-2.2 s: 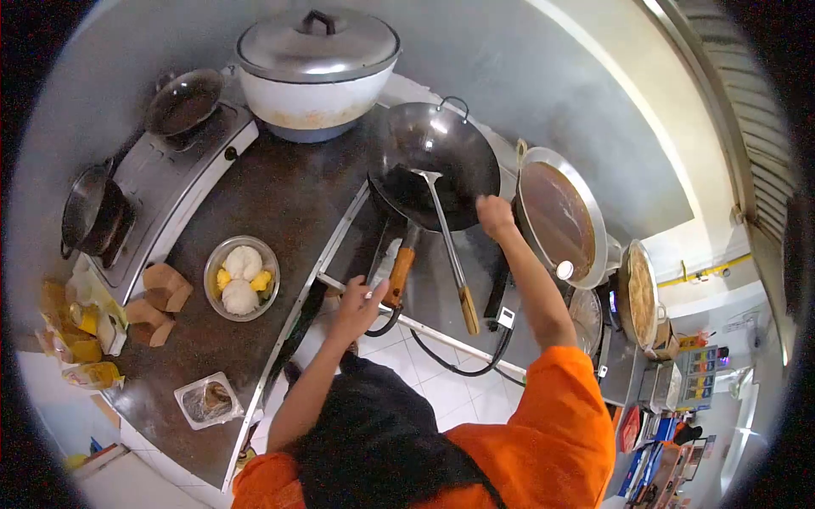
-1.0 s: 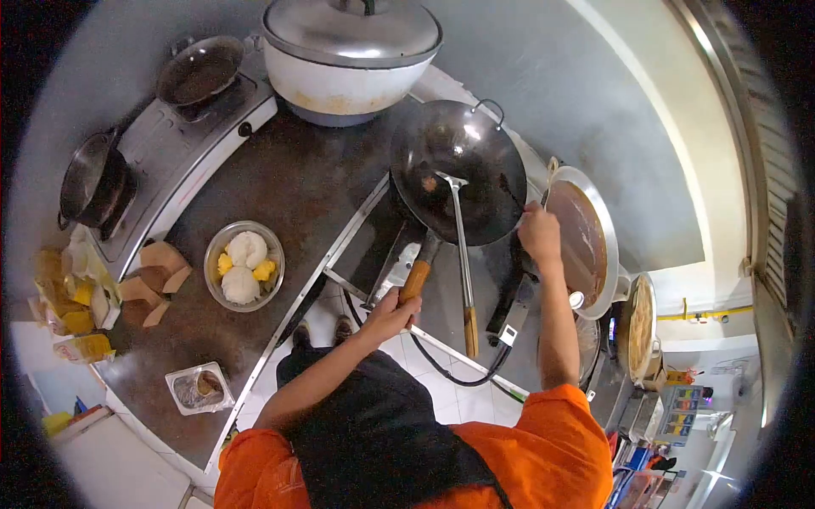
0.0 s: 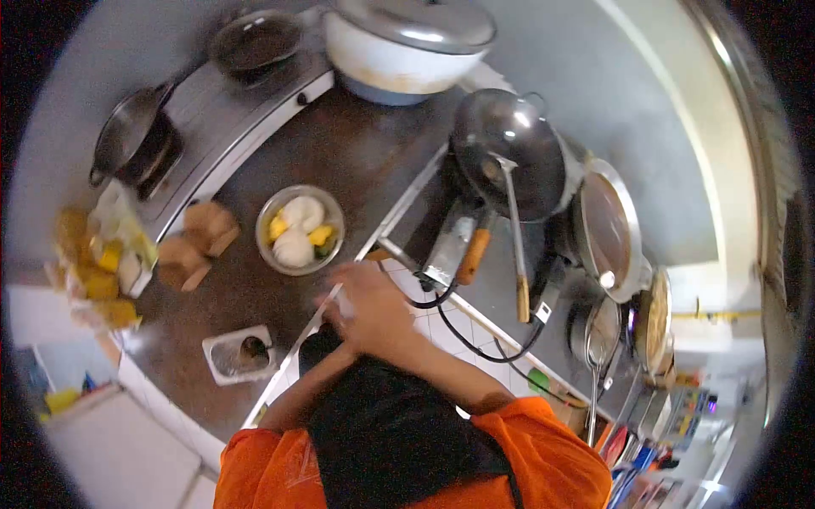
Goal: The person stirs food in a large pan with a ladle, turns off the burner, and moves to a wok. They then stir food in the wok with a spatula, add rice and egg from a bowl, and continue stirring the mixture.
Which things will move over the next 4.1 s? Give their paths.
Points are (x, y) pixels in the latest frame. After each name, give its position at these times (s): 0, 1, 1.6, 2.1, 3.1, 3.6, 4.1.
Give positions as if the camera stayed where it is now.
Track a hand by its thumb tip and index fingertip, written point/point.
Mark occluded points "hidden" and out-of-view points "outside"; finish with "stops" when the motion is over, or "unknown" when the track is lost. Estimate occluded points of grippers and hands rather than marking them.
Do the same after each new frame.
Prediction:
long metal spatula with wooden grip: (516, 229) (560, 199) (562, 172) (550, 201) (575, 216) (570, 202) (561, 194)
black wok with wooden handle: (509, 157) (528, 165) (526, 163) stops
left hand: (416, 320)/(408, 312) (494, 272)/(484, 288) (489, 273)/(483, 284) (491, 271)/(489, 277) stops
right hand: (333, 309)/(337, 280) (589, 243)/(591, 240) (595, 212)/(598, 202) (581, 233)/(571, 212) (613, 239)/(601, 224) (610, 223)/(596, 208) (605, 226)/(593, 214)

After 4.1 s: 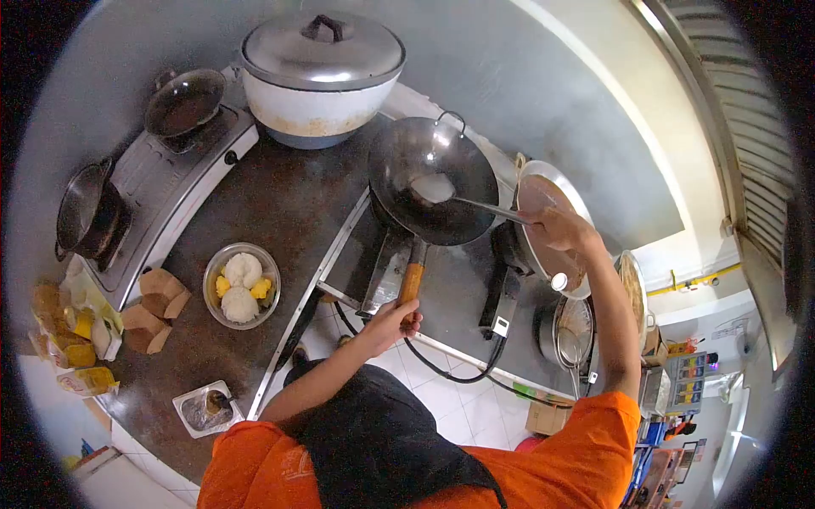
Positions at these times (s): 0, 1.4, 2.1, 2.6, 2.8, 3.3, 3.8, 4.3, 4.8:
long metal spatula with wooden grip: (486, 207) (501, 208) (477, 193) (504, 201) (495, 192) (485, 195) (481, 193) (503, 186) (488, 188)
right hand: (536, 231)/(522, 221) (546, 203)/(541, 201) (531, 203)/(522, 196) (549, 207)/(542, 198) (540, 194)/(529, 185) (542, 193)/(526, 186) (538, 204)/(518, 189) (549, 196)/(535, 191) (540, 189)/(536, 188)

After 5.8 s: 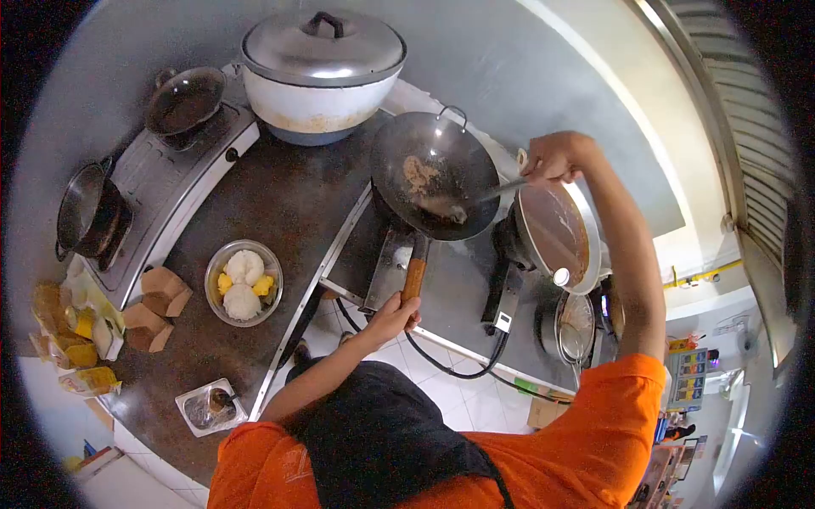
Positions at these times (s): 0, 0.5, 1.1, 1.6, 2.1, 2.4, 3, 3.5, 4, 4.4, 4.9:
long metal spatula with wooden grip: (492, 193) (477, 204) (445, 210) (446, 208) (446, 210) (446, 210) (446, 210) (446, 210) (446, 210) (467, 213) (468, 225)
round steel bowl: (243, 282) (243, 282) (243, 282) (243, 282) (246, 282) (247, 285) (254, 283) stops
small clear packet of chopped greens: (267, 298) (267, 298) (267, 298) (267, 298) (267, 298) (267, 298) (278, 262) (254, 224) stops
portion of white rice: (241, 302) (241, 302) (241, 302) (241, 302) (241, 302) (247, 305) (256, 303) (271, 302) stops
left hand: (417, 300)/(416, 306) (418, 298)/(416, 306) (415, 302)/(415, 309) (300, 323)/(302, 329) (213, 294)/(207, 293) (230, 316)/(217, 314) (240, 318)/(228, 318) (259, 325)/(250, 320) (228, 303)/(233, 302) (231, 304)/(232, 304) (237, 307)/(237, 303)
right hand: (538, 186)/(536, 189) (517, 228)/(510, 222) (467, 261)/(468, 239) (476, 251)/(490, 245) (286, 290)/(291, 285) (271, 263)/(275, 254) (277, 247)/(279, 244) (267, 244)/(267, 227) (489, 247)/(477, 272) (478, 260)/(476, 266) (490, 281)/(493, 259)

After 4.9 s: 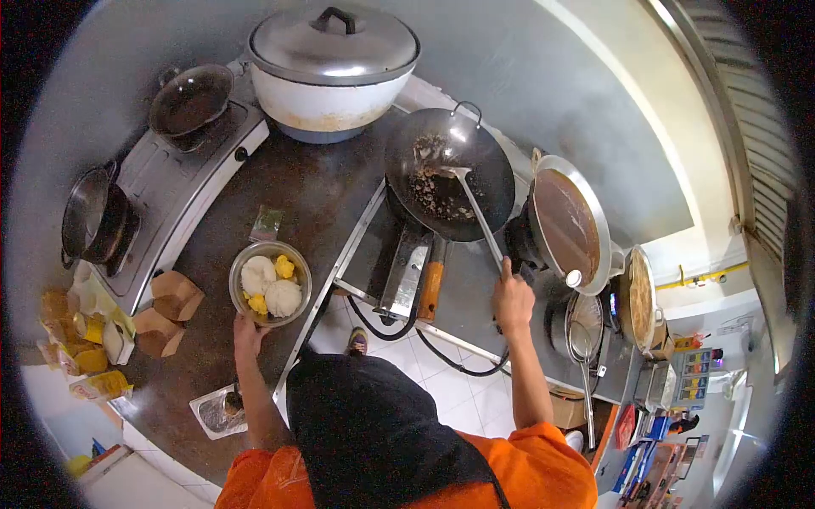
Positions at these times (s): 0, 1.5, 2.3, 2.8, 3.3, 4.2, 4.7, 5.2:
long metal spatula with wooden grip: (484, 227) (551, 172) (547, 159) (559, 136) (563, 148) (552, 129) (597, 177) (537, 206)
round steel bowl: (270, 284) (419, 138) (430, 136) (433, 131) (440, 128) (445, 129) (428, 110) (285, 231)
portion of white rice: (283, 298) (420, 160) (425, 161) (436, 156) (430, 151) (463, 149) (470, 186) (449, 182)
left hand: (250, 310)/(250, 304) (408, 169)/(388, 137) (414, 158)/(399, 125) (420, 152)/(406, 120) (427, 146)/(413, 114) (429, 150)/(416, 119) (416, 130)/(400, 103) (273, 275)/(262, 252)
right hand: (505, 284)/(509, 263) (626, 233)/(621, 211) (623, 191)/(613, 171) (637, 161)/(623, 140) (637, 185)/(628, 165) (629, 152)/(612, 134) (657, 207)/(646, 192) (593, 239)/(598, 237)

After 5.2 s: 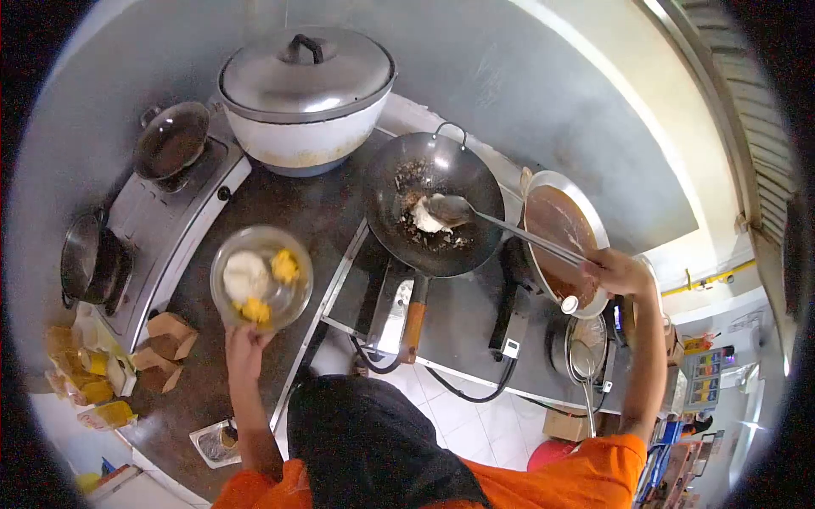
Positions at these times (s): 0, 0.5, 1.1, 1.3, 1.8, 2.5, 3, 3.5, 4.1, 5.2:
long metal spatula with wooden grip: (525, 235) (471, 246) (473, 203) (488, 213) (499, 217) (487, 219) (487, 220) (476, 200) (487, 217) (486, 226)
round steel bowl: (261, 280) (255, 321) (251, 316) stops
portion of white rice: (428, 216) (429, 219) (432, 218) (429, 220) (422, 216) (417, 213) (413, 205) (413, 207) (419, 214) (409, 205)
left hand: (253, 324)/(242, 300) (252, 357)/(238, 337) (388, 333)/(379, 316) (429, 327)/(424, 327) (430, 329)/(423, 333) stops
right hand: (584, 273)/(590, 268) (519, 284)/(505, 259) (525, 218)/(513, 206) (527, 223)/(518, 218) (537, 211)/(548, 211) (529, 219)/(545, 222) (529, 216)/(526, 214) (522, 210)/(512, 199) (527, 228)/(524, 226) (530, 229)/(528, 224)

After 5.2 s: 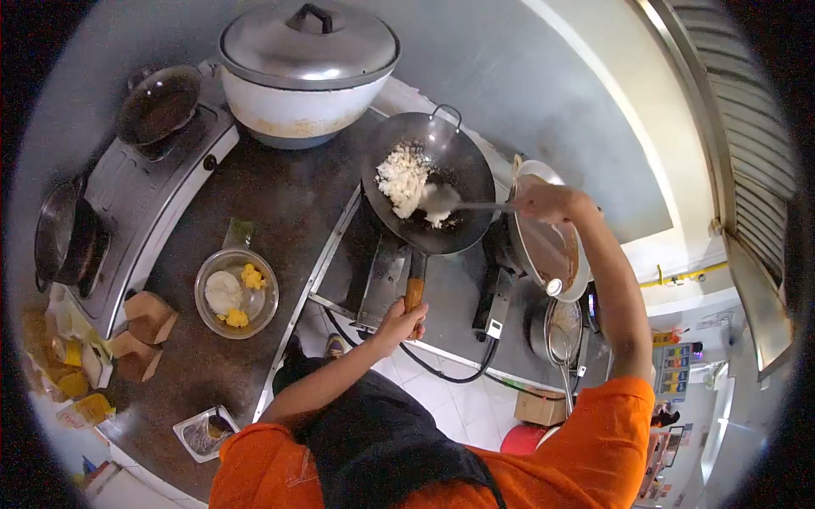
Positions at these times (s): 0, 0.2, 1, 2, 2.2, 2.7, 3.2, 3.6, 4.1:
long metal spatula with wooden grip: (486, 206) (513, 211) (492, 194) (497, 202) (492, 208) (516, 219) (499, 193) (494, 189) (469, 197)
portion of white rice: (406, 182) (406, 181) (410, 185) (415, 195) (417, 194) (414, 187) (414, 191) (414, 193) (423, 207)
right hand: (529, 211)/(526, 207) (544, 204)/(540, 201) (526, 203)/(513, 192) (536, 210)/(530, 209) (529, 218)/(527, 214) (555, 215)/(563, 215) (536, 199)/(538, 200) (532, 205)/(521, 197) (514, 209)/(503, 198)

